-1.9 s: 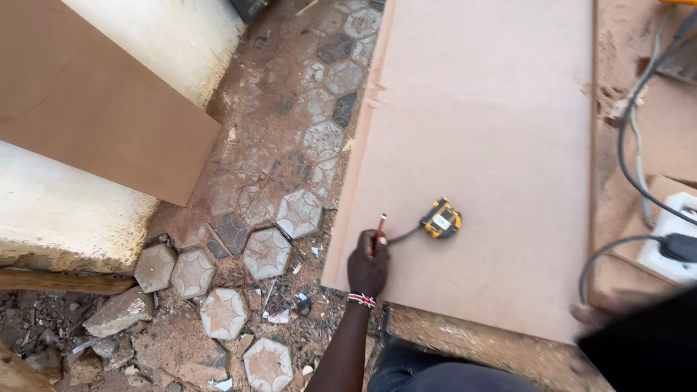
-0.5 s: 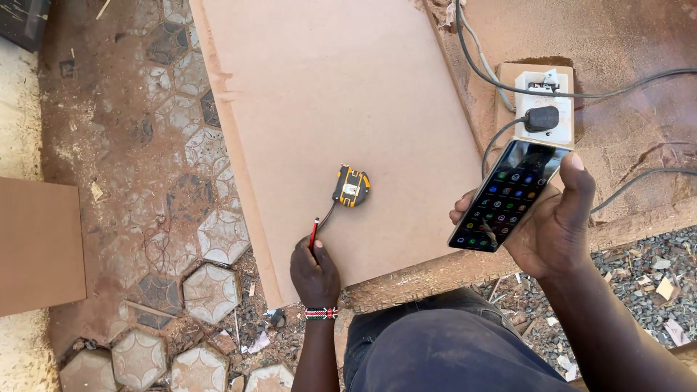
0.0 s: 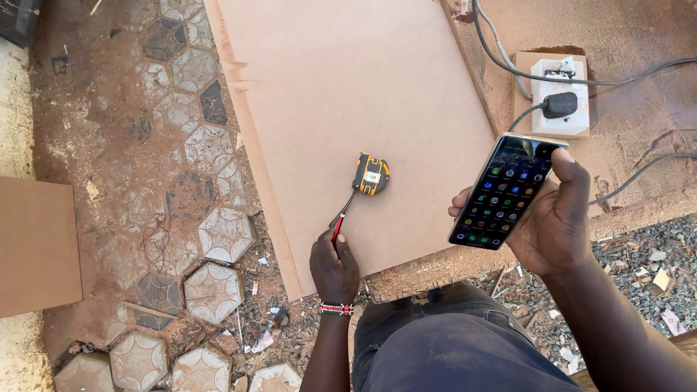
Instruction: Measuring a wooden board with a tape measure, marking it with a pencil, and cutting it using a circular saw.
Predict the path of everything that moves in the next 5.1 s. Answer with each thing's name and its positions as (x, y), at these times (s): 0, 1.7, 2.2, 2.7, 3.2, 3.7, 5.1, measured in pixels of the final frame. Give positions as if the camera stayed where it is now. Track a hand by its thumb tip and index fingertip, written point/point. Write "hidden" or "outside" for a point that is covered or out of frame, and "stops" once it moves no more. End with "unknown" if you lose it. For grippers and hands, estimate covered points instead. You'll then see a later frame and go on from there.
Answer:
red pencil: (337, 230) (364, 161) (350, 165) (352, 248) (268, 316) (281, 302) (493, 253)
yellow and black tape measure: (371, 175) (371, 179) (354, 170) (362, 233) (364, 277) (488, 238) (521, 229)
left hand: (338, 237)/(336, 232) (390, 188)/(354, 169) (370, 176)/(347, 166) (367, 239)/(354, 235) (280, 302)/(287, 310) (287, 298)/(291, 307) (513, 250)/(497, 219)

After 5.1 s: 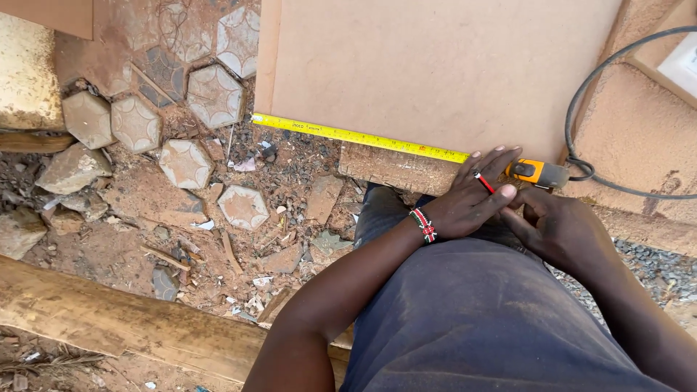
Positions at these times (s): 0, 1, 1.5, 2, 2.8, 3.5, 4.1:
red pencil: (487, 185) (481, 141) (481, 141) (480, 141) (475, 148) (533, 152) (640, 198)
yellow and black tape measure: (537, 173) (555, 173) (553, 171) (553, 172) (547, 175) (581, 179) (623, 184)
left hand: (510, 191)/(520, 153) (522, 236)/(533, 195) (519, 236)/(531, 197) (521, 234)/(529, 197) (512, 234)/(517, 208) (510, 233)/(519, 195) (576, 216)/(575, 191)
right hand: (505, 218)/(513, 217) (452, 145)/(449, 139) (452, 145)/(448, 140) (452, 145)/(447, 139) (448, 148)/(446, 142) (486, 138)/(478, 127) (589, 210)/(604, 179)

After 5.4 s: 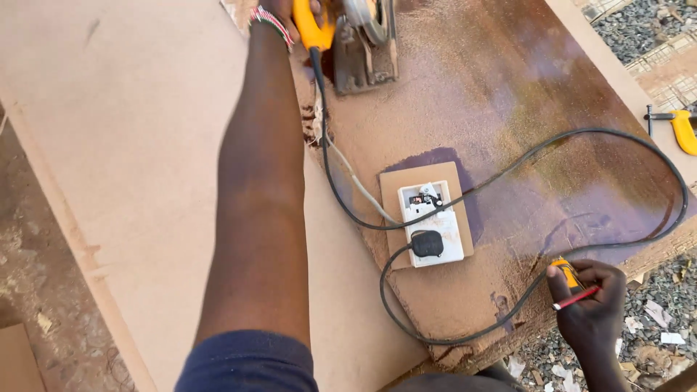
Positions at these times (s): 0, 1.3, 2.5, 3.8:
red pencil: (577, 297) (443, 188) (508, 302) outside
yellow and black tape measure: (566, 275) (549, 316) stops
yellow circular saw: (348, 27) outside outside outside
large light brown wooden board: (163, 174) (163, 174) (163, 174) (262, 313)
right hand: (551, 270)/(582, 275) (429, 191)/(455, 147) (497, 307)/(492, 338) outside

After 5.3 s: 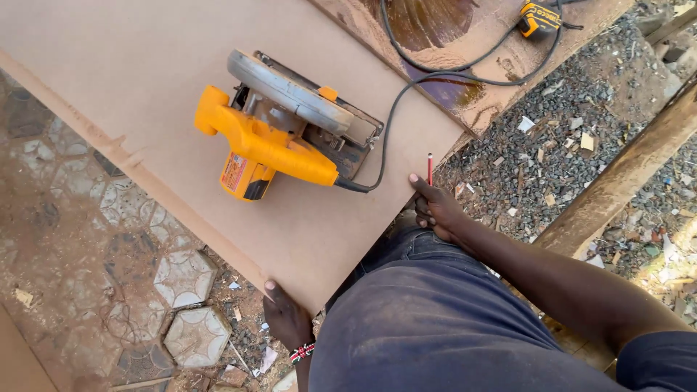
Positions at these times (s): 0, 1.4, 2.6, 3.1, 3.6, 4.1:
red pencil: (430, 172) (465, 89) (415, 203) (387, 210) (384, 211) (380, 194)
yellow circular saw: (285, 128) (252, 141) (373, 314) (374, 324) (376, 328) (376, 331)
large light brown wooden board: (234, 120) (318, 174) stops
left hand: (267, 287)/(290, 292) (223, 171)/(230, 168) (399, 350)/(374, 347) (392, 364)/(359, 359) (390, 362)/(363, 358) (390, 359)/(368, 354)
right hand: (410, 179)/(429, 206) (442, 96)/(435, 144) (392, 222)/(382, 225) (366, 226)/(362, 230) (363, 226)/(360, 231) (374, 213)/(363, 211)

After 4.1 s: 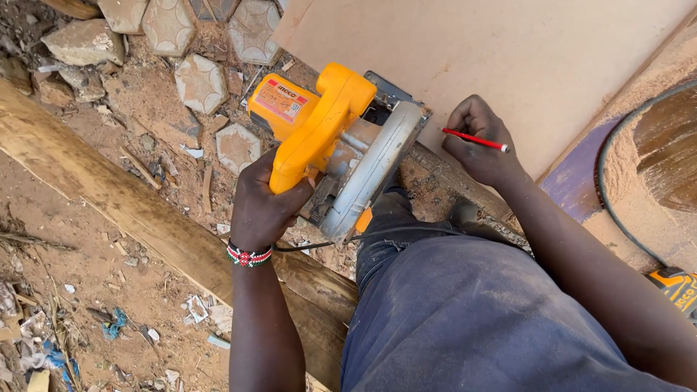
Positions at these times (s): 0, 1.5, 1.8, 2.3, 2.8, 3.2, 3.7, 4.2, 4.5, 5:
red pencil: (475, 139) (452, 123) (459, 118) (491, 132) (462, 136) (486, 123) (434, 178) (460, 116) stops
yellow circular saw: (340, 147) (338, 146) (341, 147) (348, 149) (366, 141) stops
left hand: (307, 179)/(305, 156) (309, 175)/(311, 140) (311, 175)/(312, 141) (330, 182)/(327, 146) (340, 176)/(339, 146) (338, 161)/(337, 144) (346, 161)/(341, 133) (346, 160)/(340, 132) (343, 161)/(339, 135) (343, 161)/(339, 153)
right hand: (449, 138)/(450, 125) (429, 131)/(426, 126) (430, 131)/(426, 125) (461, 116)/(452, 113) (436, 145)/(450, 106) (465, 116)/(466, 95) (389, 237)/(414, 157) (440, 155)/(429, 107) (447, 133)/(436, 85) (443, 136)/(430, 89)

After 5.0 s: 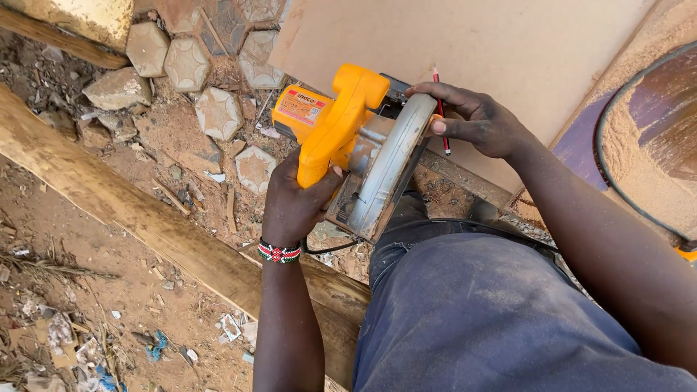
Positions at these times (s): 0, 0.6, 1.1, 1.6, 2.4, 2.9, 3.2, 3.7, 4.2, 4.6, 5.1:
red pencil: (441, 110) (441, 110) (441, 110) (441, 110) (507, 113) (461, 129) (460, 128) (457, 123) (456, 130) (451, 139) (567, 208)
yellow circular saw: (357, 145) (356, 144) (355, 144) (356, 144) (353, 141) (356, 139) (353, 141) (355, 141) (357, 142) (357, 141) (421, 144)
left hand: (334, 166)/(331, 159) (332, 164)/(328, 162) (333, 163)/(329, 164) (335, 163)/(332, 158) (336, 167)/(336, 146) (338, 166)/(334, 143) (337, 166)/(332, 144) (339, 165)/(336, 144) (338, 165)/(334, 143) (339, 165)/(335, 144) (441, 162)/(413, 98)
right hand: (426, 132)/(409, 91) (427, 132)/(410, 91) (427, 131)/(411, 92) (428, 136)/(416, 88) (483, 116)/(480, 111) (442, 130)/(438, 134) (440, 128)/(438, 132) (439, 127)/(437, 130) (435, 133)/(434, 138) (430, 144)/(430, 148) (541, 209)/(526, 223)

